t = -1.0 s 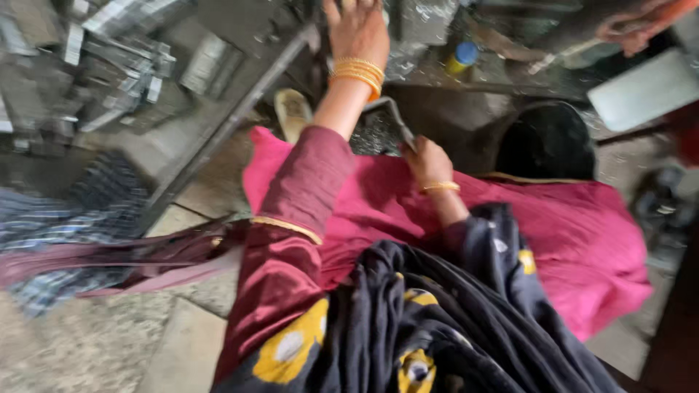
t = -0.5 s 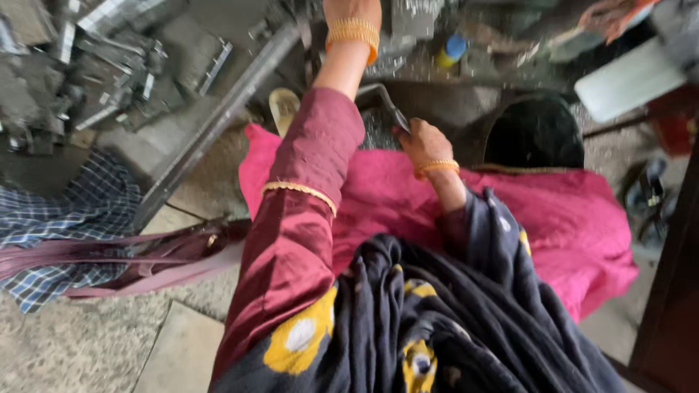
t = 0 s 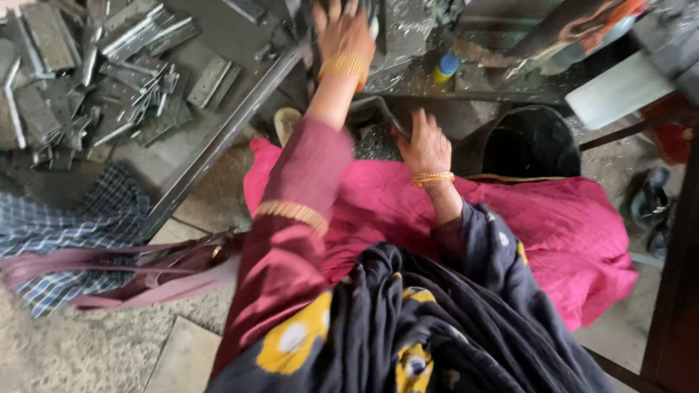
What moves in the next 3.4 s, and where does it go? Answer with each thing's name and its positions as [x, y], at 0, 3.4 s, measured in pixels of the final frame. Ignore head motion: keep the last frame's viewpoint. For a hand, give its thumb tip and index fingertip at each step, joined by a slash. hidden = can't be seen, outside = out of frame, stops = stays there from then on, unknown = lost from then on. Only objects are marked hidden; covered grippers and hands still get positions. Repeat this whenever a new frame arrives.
right hand: [397, 129]/[415, 118] [387, 140]/[403, 143]

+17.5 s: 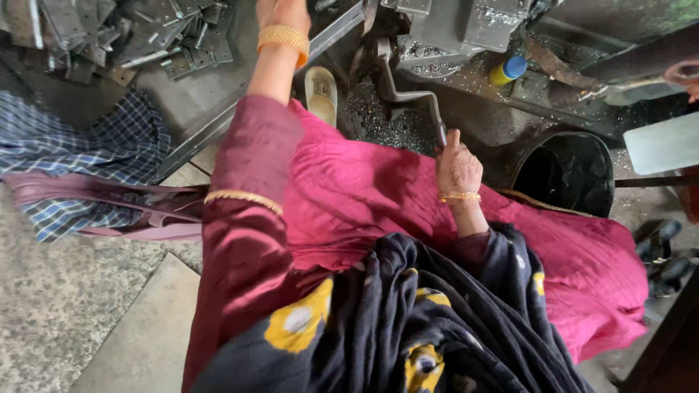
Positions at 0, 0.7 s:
bent metal crank handle: [431, 99] [434, 118]
left hand: [296, 12]/[293, 5] [437, 77]/[440, 40]

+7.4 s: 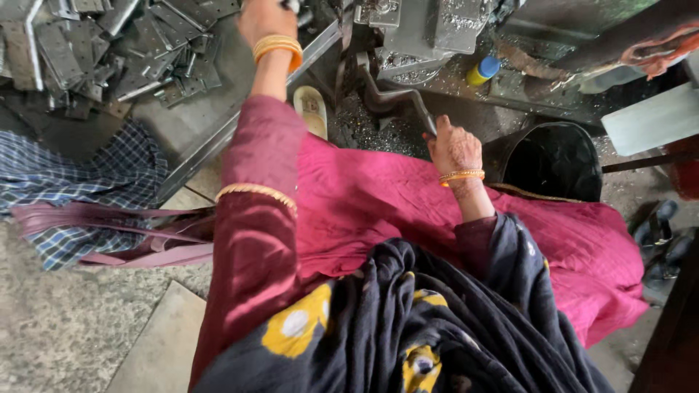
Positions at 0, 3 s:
steel hinge: [289, 5] [418, 16]
left hand: outside [421, 23]/[405, 4]

